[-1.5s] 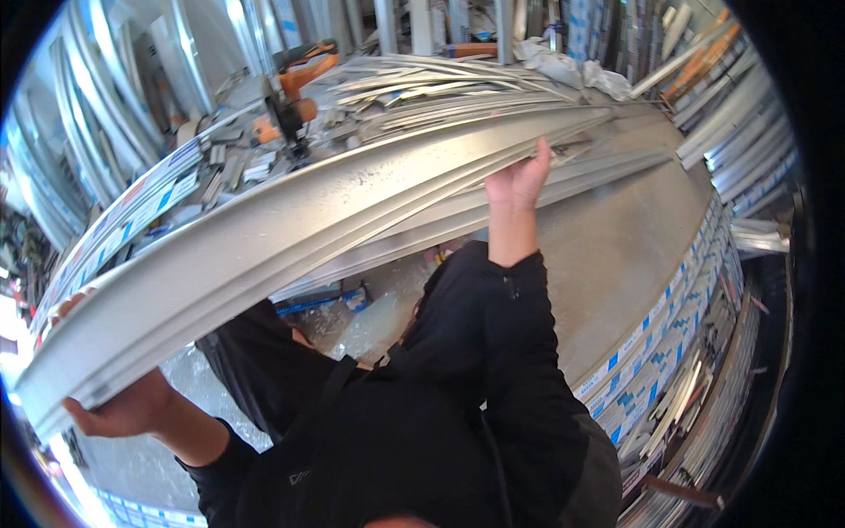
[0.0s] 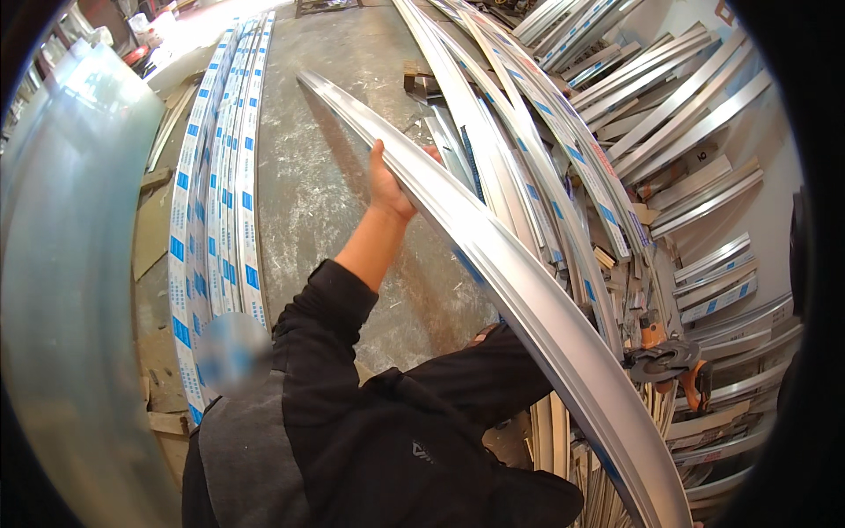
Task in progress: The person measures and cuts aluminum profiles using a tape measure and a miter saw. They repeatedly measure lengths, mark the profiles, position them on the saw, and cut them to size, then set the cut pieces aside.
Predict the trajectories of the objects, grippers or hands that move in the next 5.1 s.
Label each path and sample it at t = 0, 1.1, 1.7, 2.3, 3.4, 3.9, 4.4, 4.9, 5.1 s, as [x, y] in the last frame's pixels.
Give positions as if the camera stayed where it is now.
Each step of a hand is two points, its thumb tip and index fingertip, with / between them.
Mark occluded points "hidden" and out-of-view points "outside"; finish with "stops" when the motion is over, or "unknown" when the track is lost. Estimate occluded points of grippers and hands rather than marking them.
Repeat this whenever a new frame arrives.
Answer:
long silver aluminum profile: [515, 271] [348, 204] [399, 164] stops
long silver aluminum profile: [535, 165] [535, 165] [535, 165] [597, 286] [556, 282] [540, 206] stops
blue tape measure: hidden hidden [506, 412] [506, 412] [506, 412] [494, 411] [528, 420] [543, 427] [574, 440]
left hand: [377, 142]/[419, 143] [352, 247]/[355, 256] [557, 235]/[546, 238] [559, 323]/[554, 331] [557, 286]/[555, 292] [500, 324]/[493, 335] [473, 272]/[475, 281] [471, 205]/[476, 209] [488, 165]/[492, 172]

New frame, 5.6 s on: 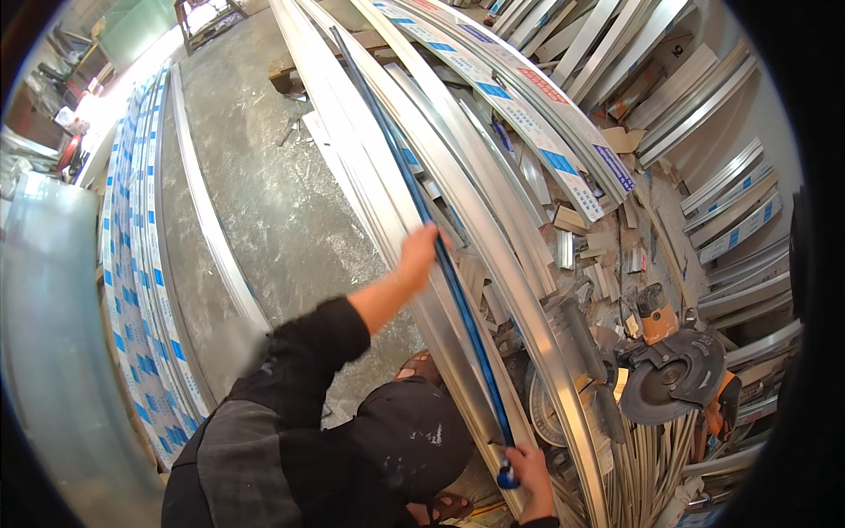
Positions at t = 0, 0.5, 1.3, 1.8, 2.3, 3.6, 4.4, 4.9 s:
long silver aluminum profile: [446, 178] [446, 178] [446, 178] [453, 184] [469, 206] [501, 258] [515, 287] [498, 258]
blue tape measure: [508, 475] [518, 462] [517, 366] [491, 283] [511, 331] [583, 449] [590, 430] [586, 440]
left hand: [430, 224]/[442, 236] [436, 215]/[447, 220] [495, 270]/[499, 275] [505, 275]/[510, 276] [490, 284]/[483, 286] [498, 279]/[531, 262] [549, 420]/[575, 405] [546, 428]/[573, 407]
right hand: [508, 451]/[503, 455] [519, 433]/[514, 440] [517, 327]/[514, 337] [490, 246]/[490, 259] [514, 292]/[515, 304] [587, 426]/[588, 438] [586, 426]/[595, 426] [468, 449]/[474, 443]

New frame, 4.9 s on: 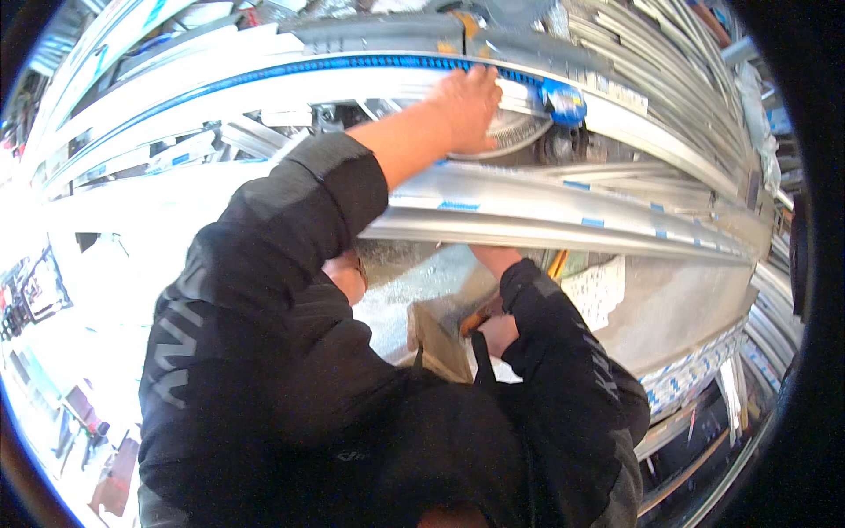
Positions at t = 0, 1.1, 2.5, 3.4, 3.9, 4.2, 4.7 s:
long silver aluminum profile: [244, 95] [231, 106] [225, 108] [201, 79] [201, 79] [201, 79] [254, 80]
blue tape measure: [564, 104] [567, 106] [556, 97] [407, 259] [382, 314] [397, 294] [500, 264]
red marking pencil: hidden [497, 82] [569, 107] [445, 221] [423, 257] [412, 263] [493, 247]
left hand: [491, 140]/[493, 87] [495, 149]/[503, 123] [494, 147]/[505, 93] [122, 207]/[126, 193] [148, 230]/[166, 217] [286, 321]/[306, 302] [294, 113]/[279, 64]
right hand: [471, 226]/[471, 214] [457, 76]/[450, 72] [545, 105]/[552, 81] [415, 236]/[412, 215] [373, 297]/[375, 267] [384, 306]/[387, 276] [500, 278]/[508, 259]

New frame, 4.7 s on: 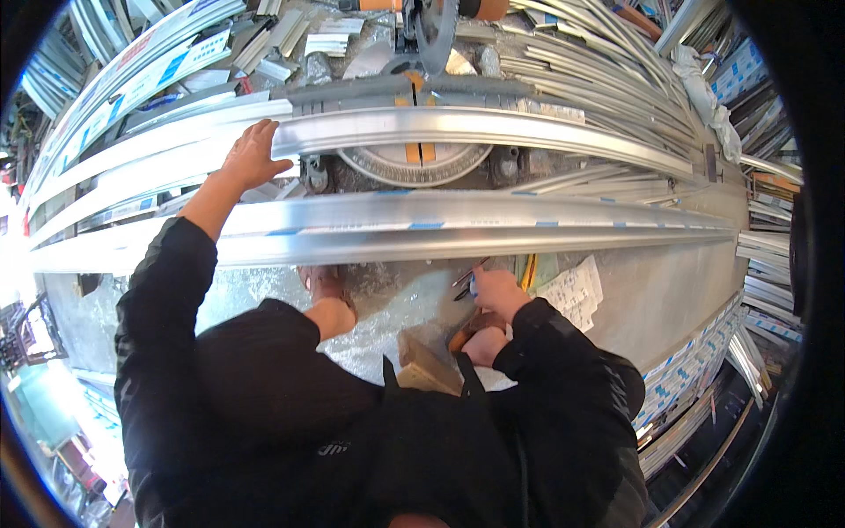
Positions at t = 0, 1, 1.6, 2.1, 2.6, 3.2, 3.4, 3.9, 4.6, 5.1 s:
long silver aluminum profile: [244, 145] [248, 180] [257, 144] [259, 141] [259, 133] [251, 132] stops
red marking pencil: [469, 273] hidden hidden hidden hidden hidden hidden [446, 264] stops
orange and gray miter saw: [429, 24] [429, 24] [429, 24] [429, 24] [437, 47] [433, 70] [435, 68] [434, 70] [435, 75] [433, 77]
left hand: [287, 163]/[274, 124] [294, 181]/[281, 136] [306, 142]/[284, 103] [306, 140]/[285, 105] stops
right hand: [477, 296]/[482, 278] [427, 117]/[433, 117] [538, 126]/[535, 128] outside [508, 58]/[540, 56] [496, 118]/[522, 97] [502, 107]/[531, 94] [495, 117]/[521, 98] [494, 129]/[520, 111] [490, 139]/[520, 127]

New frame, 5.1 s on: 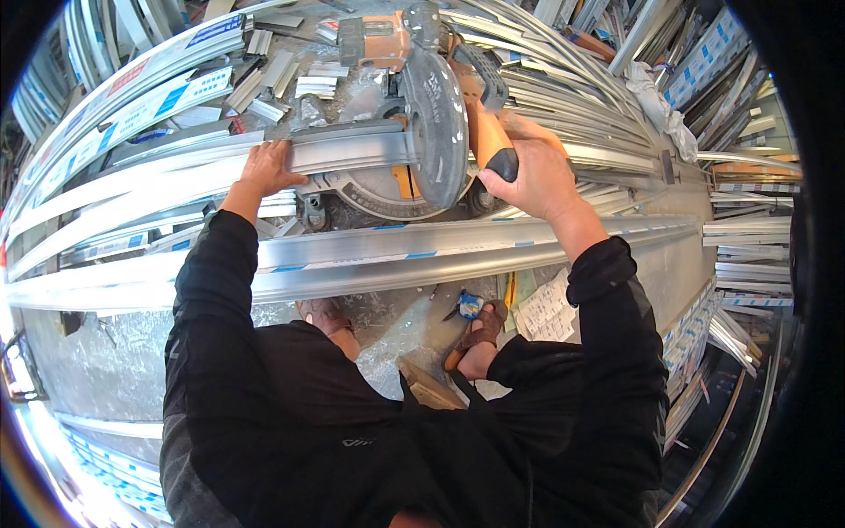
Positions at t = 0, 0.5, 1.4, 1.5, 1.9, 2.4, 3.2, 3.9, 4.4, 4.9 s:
long silver aluminum profile: [238, 169] [238, 167] [236, 168] [236, 166] [239, 173] [239, 167] [198, 180] stops
short aluminum profile offcut: hidden [607, 159] [607, 159] [607, 159] [607, 159] [607, 159] [536, 154] [653, 190] [585, 375] [578, 378]
orange and gray miter saw: [434, 124] [434, 128] [425, 110] [425, 109] [427, 115] [436, 114] [436, 36] stops
left hand: [304, 179]/[287, 149] [304, 179]/[287, 144] [295, 183]/[281, 141] [295, 183]/[281, 141] [299, 182]/[283, 142] [304, 181]/[285, 140] [245, 174]/[232, 145] [268, 283]/[250, 265] [256, 316]/[242, 300] [258, 310]/[241, 296]
right hand: [484, 175]/[505, 163] [480, 183]/[507, 174] [470, 198]/[500, 190] [470, 198]/[499, 188] [469, 206]/[496, 192] [511, 152]/[522, 141] [500, 154]/[493, 161] [673, 210]/[659, 201] [564, 390]/[555, 386] [539, 404]/[536, 403]

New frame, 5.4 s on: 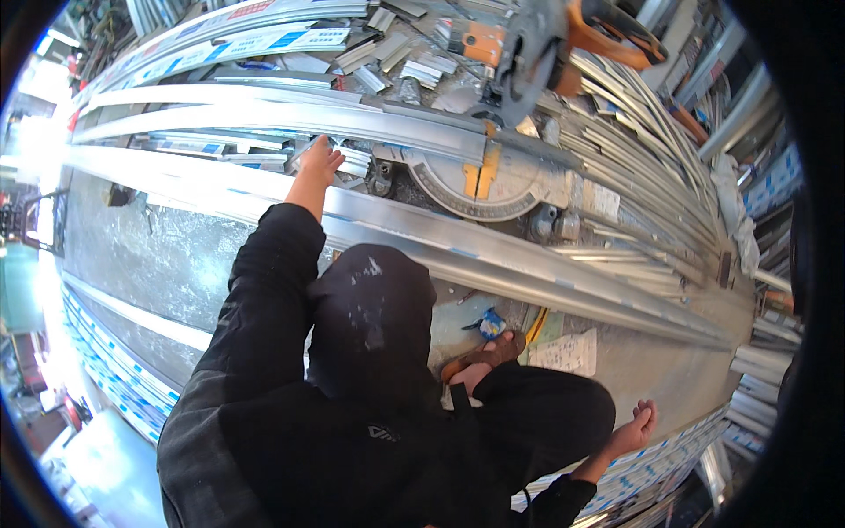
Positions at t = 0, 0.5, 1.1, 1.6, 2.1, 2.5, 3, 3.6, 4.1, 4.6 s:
long silver aluminum profile: [139, 317] [139, 317] [139, 317] [139, 317] [139, 317] [139, 317] [139, 317] [139, 317] [177, 354] [184, 311]
long silver aluminum profile: [277, 117] [280, 115] [121, 232] [101, 316] [109, 376] [125, 358] [184, 338] [175, 342] [177, 340] [178, 306]
left hand: [321, 136]/[324, 142] [335, 124]/[340, 126] [180, 166]/[202, 150] [130, 278]/[136, 245] [107, 322]/[108, 302] [149, 335]/[156, 322] [229, 351]/[239, 347] [284, 343]/[262, 371] [271, 349]/[261, 362] [214, 308]/[223, 305]
right hand: [648, 411]/[649, 402] [555, 286]/[558, 243] [580, 373]/[640, 289] [606, 407]/[670, 345] [389, 496]/[358, 409] [233, 401]/[195, 349] [240, 389]/[231, 358] [238, 395]/[230, 375] [256, 435]/[246, 427] [575, 401]/[554, 398]

